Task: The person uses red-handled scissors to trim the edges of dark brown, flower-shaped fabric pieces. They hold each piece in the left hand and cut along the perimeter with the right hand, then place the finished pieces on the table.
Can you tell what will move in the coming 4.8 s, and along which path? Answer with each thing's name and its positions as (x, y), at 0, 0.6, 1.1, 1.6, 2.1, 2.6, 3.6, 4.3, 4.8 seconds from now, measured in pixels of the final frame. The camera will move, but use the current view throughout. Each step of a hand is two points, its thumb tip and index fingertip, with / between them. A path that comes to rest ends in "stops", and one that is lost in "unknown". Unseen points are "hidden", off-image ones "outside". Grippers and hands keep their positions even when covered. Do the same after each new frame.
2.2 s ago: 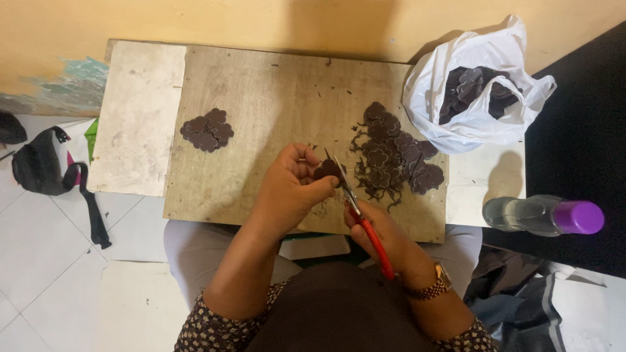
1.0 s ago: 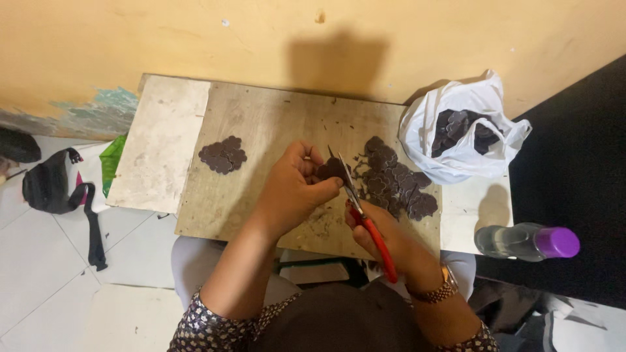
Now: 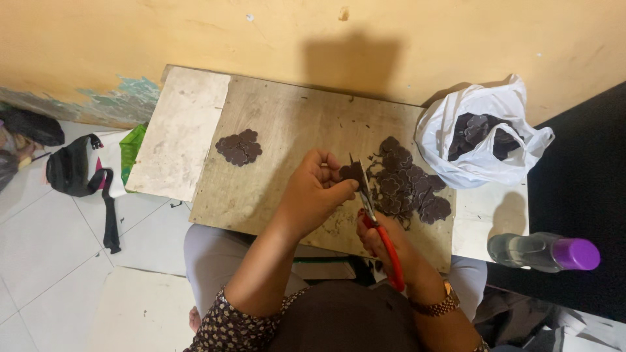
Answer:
red-handled scissors: (372, 219) (364, 222) (364, 224) (366, 225) (370, 228) stops
dark brown flower-shaped fabric piece: (352, 175) (347, 180) (347, 182) (348, 186) (353, 191) (349, 193) (349, 195) (356, 197) (356, 192)
left hand: (354, 184)/(339, 169) (350, 190)/(335, 175) (350, 192)/(336, 177) (350, 193)/(344, 177) (353, 198)/(347, 181) (351, 198)/(347, 182) (353, 204)/(348, 192) (357, 201)/(354, 197) (355, 193)/(357, 191)
right hand: (366, 231)/(367, 240) (360, 234)/(355, 239) (358, 239)/(352, 240) (370, 241)/(349, 243) (375, 248)/(346, 238) (361, 252)/(352, 230) (367, 251)/(357, 238) (372, 253)/(352, 231) (373, 248)/(351, 237)

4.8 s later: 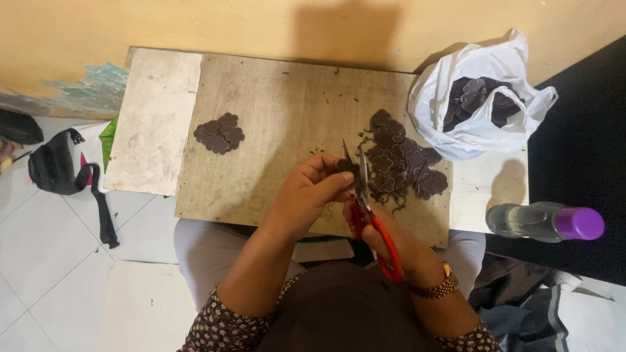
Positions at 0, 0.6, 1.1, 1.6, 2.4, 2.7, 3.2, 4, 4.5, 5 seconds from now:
red-handled scissors: (367, 210) (364, 211) (364, 211) (366, 213) (367, 210) (367, 212) (357, 206) (350, 210) stops
dark brown flower-shaped fabric piece: (347, 173) (341, 173) (339, 173) (346, 178) (350, 180) (350, 180) (337, 172) (322, 172) (325, 172) (333, 177)
left hand: (346, 174)/(348, 172) (343, 179)/(341, 171) (341, 178)/(335, 166) (348, 182)/(343, 180) (352, 179)/(350, 175) (351, 181)/(350, 179) (342, 175)/(342, 168) (323, 179)/(312, 159) (326, 177)/(314, 160) (335, 178)/(332, 175)
right hand: (367, 232)/(345, 220) (366, 230)/(354, 224) (363, 230)/(361, 228) (373, 232)/(348, 226) (373, 229)/(346, 214) (372, 235)/(349, 228) (351, 227)/(343, 215) (348, 235)/(339, 217) (349, 233)/(340, 219) (359, 233)/(336, 221)

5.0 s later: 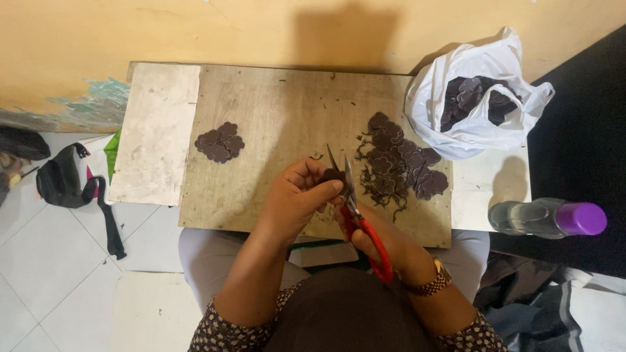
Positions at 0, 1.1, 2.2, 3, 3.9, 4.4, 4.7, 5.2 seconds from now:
left hand: (335, 182)/(332, 179) (337, 184)/(339, 182) (341, 176)/(343, 174) (340, 177)/(341, 174) (330, 175)/(333, 177) stops
right hand: (360, 236)/(338, 225) (364, 239)/(341, 222) (359, 222)/(344, 214) (356, 217)/(351, 226) (351, 219)/(353, 229) (348, 219)/(352, 229) (355, 228)/(348, 233) (351, 226)/(351, 232)

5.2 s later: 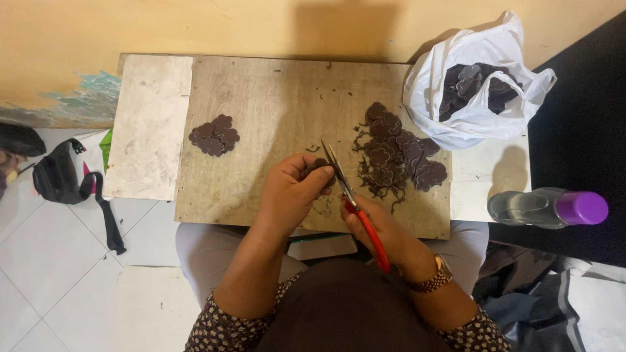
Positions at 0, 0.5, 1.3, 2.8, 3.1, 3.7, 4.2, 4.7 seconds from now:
red-handled scissors: (353, 204) (352, 202) (352, 204) (355, 205) (354, 204) (357, 204) (357, 203) (366, 196)
left hand: (328, 168)/(331, 171) (330, 167)/(332, 171) (329, 171)/(331, 173) (335, 173)/(337, 175) (332, 173)/(334, 174) (334, 170)/(339, 171) (332, 172)/(335, 171) (319, 167)/(337, 160)
right hand: (348, 219)/(349, 224) (350, 218)/(347, 223) (351, 219)/(348, 226) (356, 220)/(347, 222) (356, 220)/(354, 225) (350, 214)/(354, 220) (351, 213)/(353, 223) (364, 205)/(357, 220)

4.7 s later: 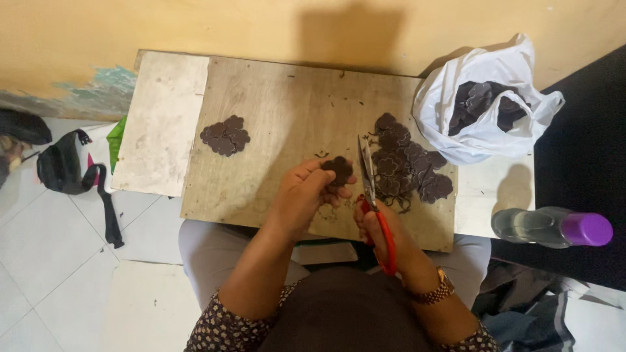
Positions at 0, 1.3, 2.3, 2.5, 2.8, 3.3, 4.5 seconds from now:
red-handled scissors: (372, 204) (363, 211) (390, 201) (399, 201) (408, 207) (415, 202) (376, 194)
dark brown flower-shaped fabric piece: (337, 171) (339, 175) (329, 148) (321, 141) (310, 142) (265, 139) (273, 156)
left hand: (327, 173)/(345, 167) (344, 176)/(346, 176) (324, 160)/(329, 146) (315, 155)/(319, 143) (305, 154)/(302, 137) (265, 152)/(254, 134) (277, 164)/(281, 154)
right hand: (369, 214)/(360, 228) (360, 219)/(354, 232) (377, 206)/(366, 213) (387, 201)/(377, 211) (396, 196)/(386, 210) (401, 185)/(390, 201) (348, 207)/(354, 210)

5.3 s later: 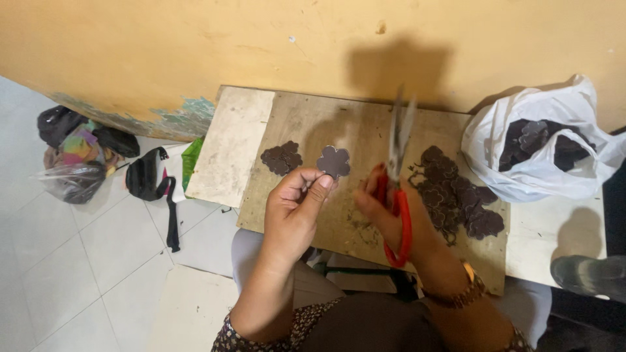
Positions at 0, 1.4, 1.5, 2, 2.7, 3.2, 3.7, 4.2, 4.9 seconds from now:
red-handled scissors: (395, 182) (357, 222) (358, 223) stops
dark brown flower-shaped fabric piece: (334, 162) (340, 180) (341, 181) (341, 182) (341, 182) (341, 181) (339, 184) (340, 177) (336, 185)
left hand: (326, 182)/(330, 181) (329, 197)/(330, 199) (330, 196)/(331, 200) (329, 197)/(330, 201) (329, 196)/(329, 200) (329, 195)/(332, 198) (329, 196)/(327, 197) (330, 186)/(329, 181) (334, 195)/(322, 197)
right hand: (360, 198)/(367, 194) (349, 254)/(352, 239) (351, 257)/(354, 241) (354, 255)/(355, 241) (364, 255)/(361, 248) (364, 255)/(357, 245) (365, 254)/(364, 248) (362, 255)/(351, 234) (356, 258)/(354, 239)

